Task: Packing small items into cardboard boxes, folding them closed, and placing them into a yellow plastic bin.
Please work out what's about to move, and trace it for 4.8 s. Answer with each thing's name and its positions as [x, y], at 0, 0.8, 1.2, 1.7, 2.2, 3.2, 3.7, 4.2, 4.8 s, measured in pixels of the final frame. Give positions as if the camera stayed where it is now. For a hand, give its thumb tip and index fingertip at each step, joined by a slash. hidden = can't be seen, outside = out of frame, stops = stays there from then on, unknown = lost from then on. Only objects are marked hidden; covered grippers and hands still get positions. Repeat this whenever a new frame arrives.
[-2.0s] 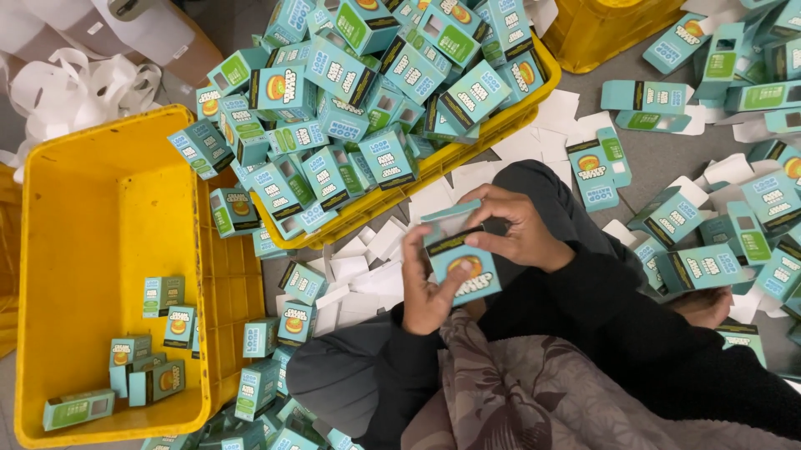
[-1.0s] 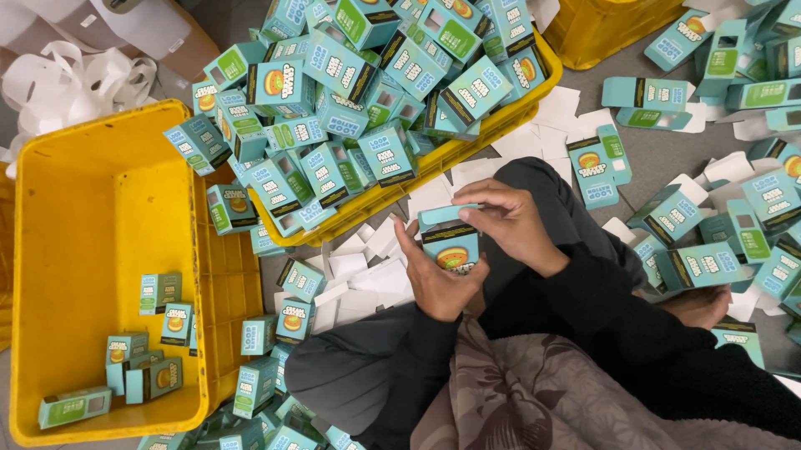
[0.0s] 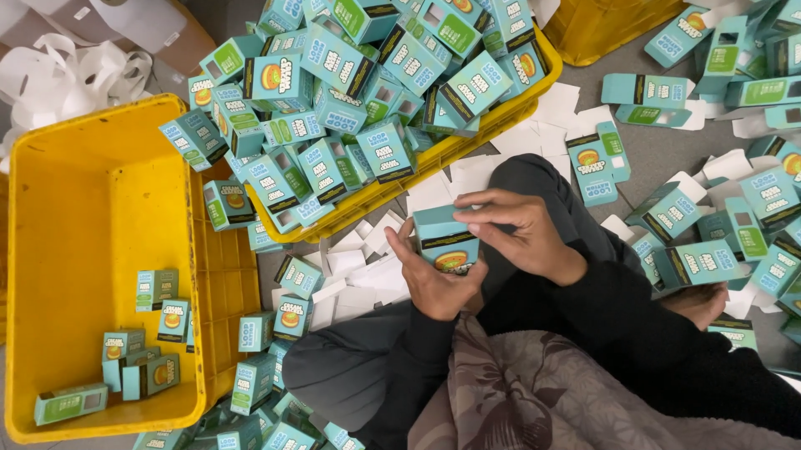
teal cardboard box: [447, 241] [461, 246] [465, 246] [465, 256] [463, 256] [429, 250] stops
left hand: [479, 250]/[386, 229] [479, 259]/[406, 229] [483, 262]/[405, 231] [490, 269]/[403, 240] [493, 269]/[399, 241] [474, 253]/[420, 229] [475, 252]/[423, 242] [475, 254]/[426, 240] [469, 254]/[420, 230]
right hand: [470, 226]/[457, 218] [464, 233]/[437, 227] [464, 237]/[437, 235] [461, 286]/[431, 254] [456, 281]/[431, 258] [443, 256]/[429, 222] [443, 235]/[426, 226] [442, 224]/[431, 234] [430, 216]/[432, 229]

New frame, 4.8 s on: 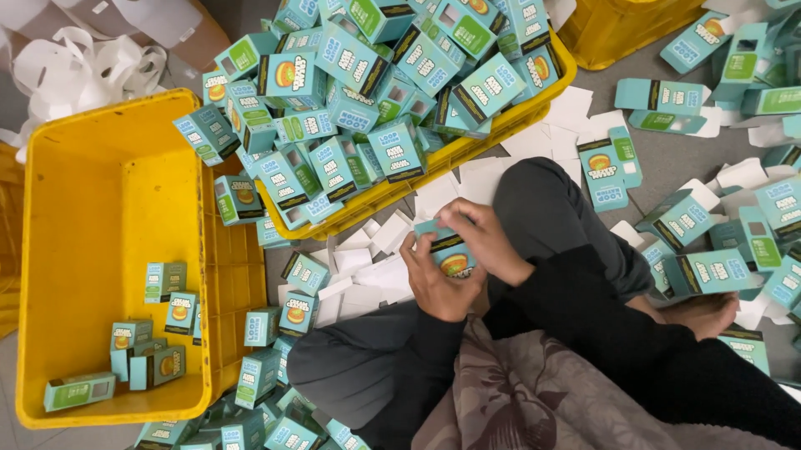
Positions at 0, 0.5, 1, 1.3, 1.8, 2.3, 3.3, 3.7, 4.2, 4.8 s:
teal cardboard box: [446, 250] [199, 295] hidden hidden hidden [152, 314] stops
teal cardboard box: [608, 169] [608, 169] [608, 169] [619, 166] [660, 151] [500, 199] [469, 266] [482, 277] [470, 258] [483, 252]
left hand: [480, 257]/[431, 232] [254, 331]/[232, 319] unknown
right hand: [442, 217]/[443, 231] [533, 209]/[525, 196] [614, 185]/[643, 161] [586, 193]/[649, 157] [631, 177]/[660, 162] [497, 227]/[509, 212] [482, 235]/[466, 212] [486, 237]/[481, 221] [478, 233]/[471, 214] [483, 225]/[482, 216]

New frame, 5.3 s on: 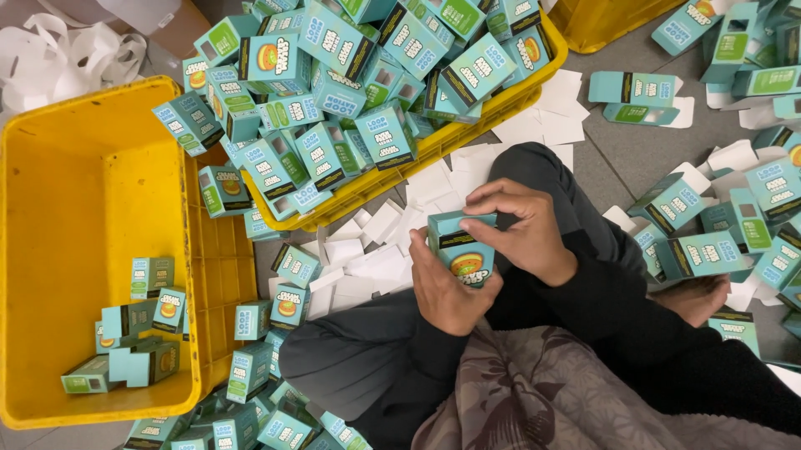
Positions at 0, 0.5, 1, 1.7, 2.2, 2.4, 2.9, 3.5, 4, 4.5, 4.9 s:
left hand: [488, 265]/[409, 230] [486, 272]/[424, 220] [491, 278]/[444, 223] [488, 276]/[424, 223] [488, 276]/[407, 226] [489, 276]/[408, 225] [490, 274]/[414, 222] [488, 275]/[408, 218] [488, 272]/[410, 218] [484, 267]/[435, 229] [486, 270]/[439, 231]
right hand: [461, 225]/[464, 212] [477, 204]/[467, 199] [483, 196]/[467, 191] [464, 242]/[468, 228] [463, 228]/[459, 216] [462, 226]/[459, 217] [466, 232]/[457, 225] [479, 226]/[465, 219] [473, 248]/[461, 224] [468, 257]/[463, 236] [471, 254]/[446, 238]

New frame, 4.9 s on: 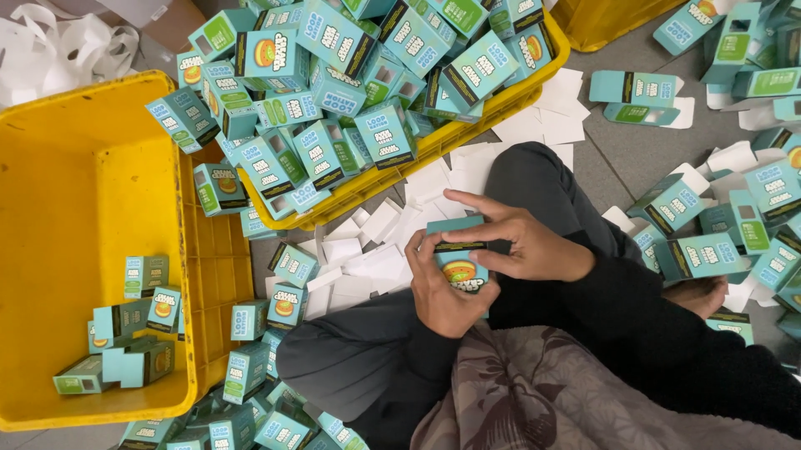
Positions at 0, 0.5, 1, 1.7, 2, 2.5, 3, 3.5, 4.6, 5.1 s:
teal cardboard box: [458, 256] [460, 257] [462, 265] [425, 235] [392, 253] [423, 251] [425, 258] [426, 247] [463, 210] [464, 211]
white folded cardboard insert: hidden hidden hidden hidden hidden hidden [435, 193] [498, 156] [638, 108] [526, 190]
left hand: [487, 270]/[440, 231] [487, 270]/[445, 233] [429, 251]/[415, 213] [459, 254]/[411, 225] [423, 259]/[375, 244] [456, 266]/[412, 246] [456, 271]/[415, 251] [458, 262]/[420, 243] [485, 232]/[444, 200] [491, 229]/[444, 196]
right hand: [473, 254]/[447, 238] [452, 235]/[469, 232] [475, 216]/[463, 197] [465, 210]/[449, 217] [458, 220]/[449, 201] [456, 237]/[424, 217] [438, 200]/[438, 178] [504, 161]/[504, 141] [638, 145]/[640, 111] [551, 209]/[540, 180]

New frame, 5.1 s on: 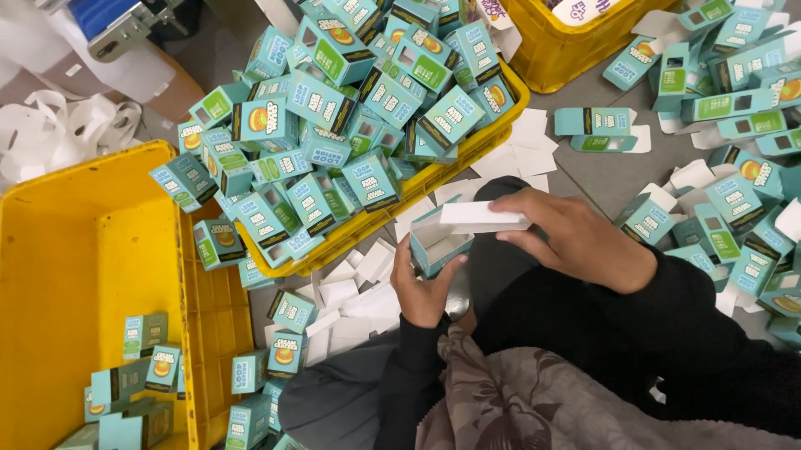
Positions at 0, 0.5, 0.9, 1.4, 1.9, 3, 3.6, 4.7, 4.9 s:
teal cardboard box: [439, 241] [435, 238] [431, 241] [442, 239] [444, 242] [442, 269] [452, 278] [457, 261] [459, 261]
white folded cardboard insert: [484, 216] [480, 220] [468, 231] [456, 255] hidden [432, 261] hidden hidden hidden
left hand: [466, 256]/[420, 229] [464, 254]/[415, 227] [462, 253]/[413, 230] [445, 248]/[420, 237] [453, 247]/[419, 239] [467, 291]/[392, 256] [475, 296]/[435, 274] [491, 284]/[396, 231] [491, 287]/[401, 232]
right hand: [508, 232]/[494, 206] [504, 234]/[487, 216] [491, 245]/[472, 225] [471, 250]/[454, 250] [448, 243]/[479, 270] [481, 281]/[473, 231] [463, 278]/[462, 266] [468, 253]/[484, 211] [466, 258]/[464, 208]

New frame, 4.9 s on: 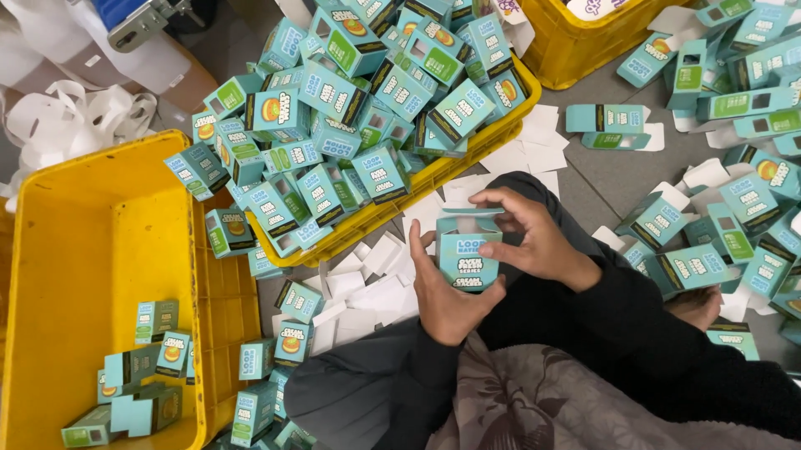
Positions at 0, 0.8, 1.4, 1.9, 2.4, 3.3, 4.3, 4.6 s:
teal cardboard box: [468, 251] [475, 251] [476, 254] [477, 254] [471, 253] [458, 259] [444, 205] outside
left hand: [500, 278]/[411, 221] [501, 279]/[415, 222] [505, 278]/[414, 221] [506, 274]/[408, 222] [500, 271]/[400, 221] [488, 276]/[396, 230] [454, 315]/[382, 282] [399, 333]/[371, 322]
right hand: [476, 248]/[474, 198] [487, 222]/[476, 206] [490, 228]/[475, 216] [484, 248]/[473, 219] [474, 248]/[469, 219] [460, 261]/[446, 234] [463, 203]/[454, 192] [395, 1]/outside

